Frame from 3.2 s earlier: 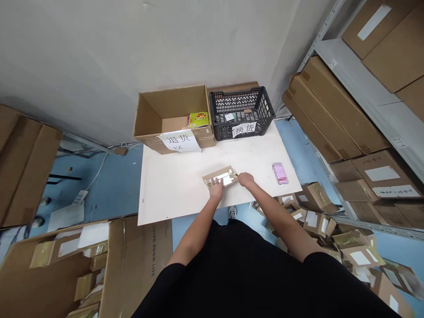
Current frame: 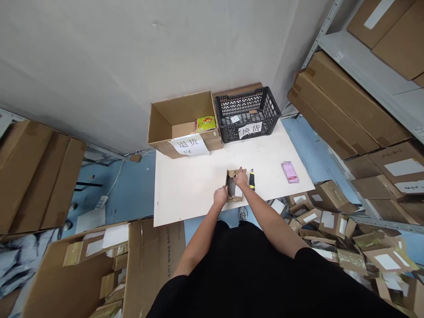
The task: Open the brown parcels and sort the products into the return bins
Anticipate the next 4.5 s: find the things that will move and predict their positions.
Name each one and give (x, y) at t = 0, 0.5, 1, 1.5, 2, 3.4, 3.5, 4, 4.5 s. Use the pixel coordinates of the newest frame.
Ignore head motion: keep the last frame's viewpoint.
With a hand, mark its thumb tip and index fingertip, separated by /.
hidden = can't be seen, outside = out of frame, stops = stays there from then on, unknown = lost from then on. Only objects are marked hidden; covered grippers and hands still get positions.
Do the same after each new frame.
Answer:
small brown cardboard parcel with white label: (234, 185) (234, 186) (225, 186) (220, 186) (219, 183) (228, 182) (221, 181) (218, 181) (214, 178)
black and yellow utility knife: (252, 180) (252, 180) (252, 179) (251, 180) (238, 177) (247, 181) (260, 180) (239, 180) (250, 185)
left hand: (226, 187)/(225, 189) (227, 187)/(225, 190) (217, 184)/(216, 180) (230, 188)/(228, 178) (223, 191)/(229, 181) (228, 193)/(235, 185) (224, 192)/(231, 184) (226, 194)/(227, 181) (223, 190)/(225, 179)
right hand: (234, 179)/(237, 167) (238, 177)/(236, 169) (247, 177)/(250, 173) (247, 181)/(250, 175) (237, 180)/(239, 181) (249, 188)/(252, 184) (252, 187)/(258, 184) (232, 181)/(240, 184) (241, 190)/(248, 189)

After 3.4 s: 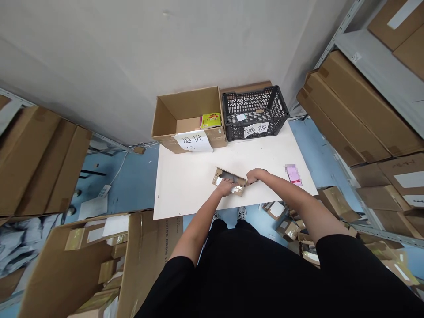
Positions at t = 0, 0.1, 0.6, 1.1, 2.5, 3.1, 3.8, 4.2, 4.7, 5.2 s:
small brown cardboard parcel with white label: (229, 181) (222, 179) (220, 180) (216, 176) (213, 178) (211, 184) (212, 182) (213, 184) (211, 183) (206, 181)
black and yellow utility knife: (249, 182) (262, 182) (241, 179) (252, 186) (258, 186) stops
small pink picture booklet: hidden hidden hidden hidden (214, 181) (214, 181) (214, 181) (214, 183) (213, 182) (216, 169)
translucent plastic wrapper: hidden hidden hidden hidden (214, 181) (214, 181) (214, 181) (214, 183) (213, 182) (216, 168)
left hand: (228, 192)/(236, 185) (224, 191)/(232, 183) (226, 192)/(228, 180) (223, 189)/(227, 178) (218, 195)/(223, 188) (209, 194)/(206, 180) (207, 195)/(204, 182) (207, 195)/(203, 181) (206, 195)/(203, 183) (204, 190)/(198, 181)
right hand: (250, 188)/(254, 185) (254, 188)/(259, 185) (233, 180)/(241, 184) (242, 190)/(249, 189) (226, 169)/(226, 172) (223, 178)/(227, 168) (218, 186)/(216, 181) (218, 189)/(214, 182) (214, 186)/(213, 185) (221, 173)/(218, 171)

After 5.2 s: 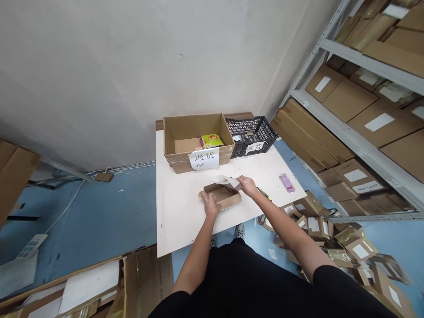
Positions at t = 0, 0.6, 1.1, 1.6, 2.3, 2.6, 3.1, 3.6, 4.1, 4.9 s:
small brown cardboard parcel with white label: (221, 196) (195, 192) (188, 191) stops
small pink picture booklet: (229, 183) (233, 185) (233, 185) (234, 186) (236, 188) (236, 186) (239, 187) (241, 186) (224, 175) (223, 153)
translucent plastic wrapper: (228, 182) (231, 185) (231, 185) (232, 188) (223, 192) (218, 193) (218, 193) (218, 193) hidden hidden
left hand: (221, 205)/(214, 196) (200, 201)/(188, 198) (216, 191)/(212, 183) (240, 194)/(237, 190) (226, 195)/(223, 192) (237, 192)/(234, 190) (236, 191)/(235, 190) (236, 187)/(239, 187) (217, 181)/(214, 171) (216, 157)/(211, 150)
right hand: (240, 184)/(236, 183) (242, 205)/(238, 192) (237, 202)/(233, 191) (251, 191)/(243, 188) (246, 201)/(238, 193) (246, 200)/(239, 192) (246, 200)/(240, 192) (245, 193)/(245, 186) (231, 179)/(231, 172) (230, 158)/(228, 151)

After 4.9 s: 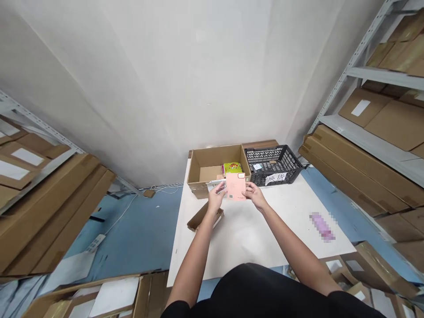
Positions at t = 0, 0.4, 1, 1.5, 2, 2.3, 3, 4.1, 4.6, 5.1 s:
small brown cardboard parcel with white label: (202, 218) (202, 218) (202, 218) (202, 218) (202, 218) (204, 229) (225, 228) outside hidden hidden
small pink picture booklet: (236, 185) (239, 175) (239, 170) (239, 170) hidden hidden hidden hidden hidden hidden
translucent plastic wrapper: hidden hidden hidden (244, 225) (240, 221) (211, 215) (226, 225) outside hidden hidden
left hand: (228, 189)/(225, 182) (235, 180)/(231, 174) (228, 182)/(228, 181) (239, 228)/(240, 221) (223, 230)/(225, 224) (206, 240)/(204, 229) (215, 241)/(217, 236) outside (411, 304)/outside (224, 284)/(221, 262)
right hand: (242, 192)/(241, 183) (245, 179)/(245, 172) (254, 176)/(253, 173) (257, 235)/(260, 232) (238, 213)/(240, 213) (210, 211)/(210, 210) (236, 242)/(232, 232) outside outside (239, 264)/(231, 246)

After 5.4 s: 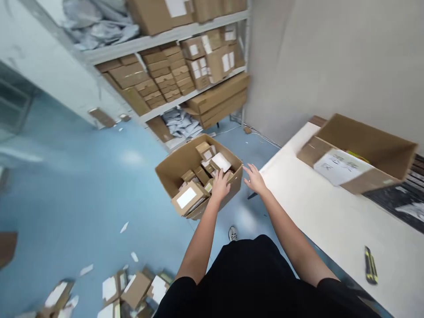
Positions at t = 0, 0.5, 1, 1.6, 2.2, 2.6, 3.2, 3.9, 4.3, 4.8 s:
flat brown parcel with yellowish tape: (203, 148) (203, 148) (203, 148) (201, 146) (214, 154) (216, 178) stops
taped brown parcel with large white label: (221, 163) (221, 163) (221, 163) (221, 163) (221, 163) (221, 163) (219, 162) (212, 158) (220, 149) (294, 171)
left hand: (229, 185)/(229, 173) (211, 175)/(209, 166) (206, 157)/(203, 152) (202, 153)/(199, 149) (212, 161)/(210, 155) (228, 179)/(224, 176) (216, 163)/(213, 158) (211, 161)/(208, 157) (218, 153)/(216, 146) (289, 176)/(291, 169)
right hand: (245, 179)/(242, 167) (221, 163)/(218, 155) (212, 151)/(209, 146) (208, 149)/(205, 145) (220, 162)/(222, 158) (227, 168)/(227, 168) (221, 162)/(220, 155) (216, 157)/(211, 149) (225, 151)/(224, 140) (297, 180)/(305, 171)

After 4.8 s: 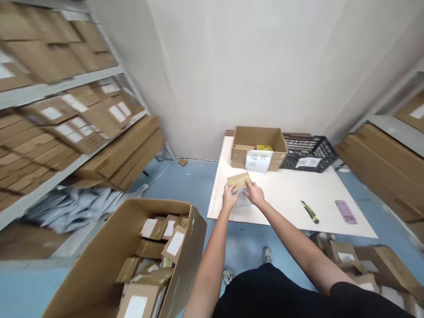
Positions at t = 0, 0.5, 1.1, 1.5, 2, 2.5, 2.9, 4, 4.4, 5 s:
black and yellow utility knife: (310, 212) (310, 212) (310, 212) (310, 212) (308, 209) (281, 184) (275, 190) (295, 189) (307, 204) (308, 202)
taped brown parcel with large white label: (239, 185) (282, 188) (296, 186) (278, 177) (281, 181) (283, 179) (279, 180) (289, 186) (295, 187) (297, 189)
left hand: (238, 193)/(236, 185) (271, 193)/(264, 187) (282, 190)/(280, 183) (273, 191)/(271, 183) (274, 198)/(270, 181) (275, 199)/(270, 181) (275, 199)/(269, 180) (290, 203)/(277, 194) (296, 201)/(291, 190) (298, 202)/(291, 190)
right hand: (245, 192)/(246, 180) (284, 203)/(279, 197) (288, 192)/(284, 180) (287, 196)/(285, 187) (311, 211)/(312, 209) (283, 185)/(283, 177) (276, 192)/(274, 181) (291, 192)/(297, 183) (309, 199)/(307, 197) (305, 194)/(307, 199)

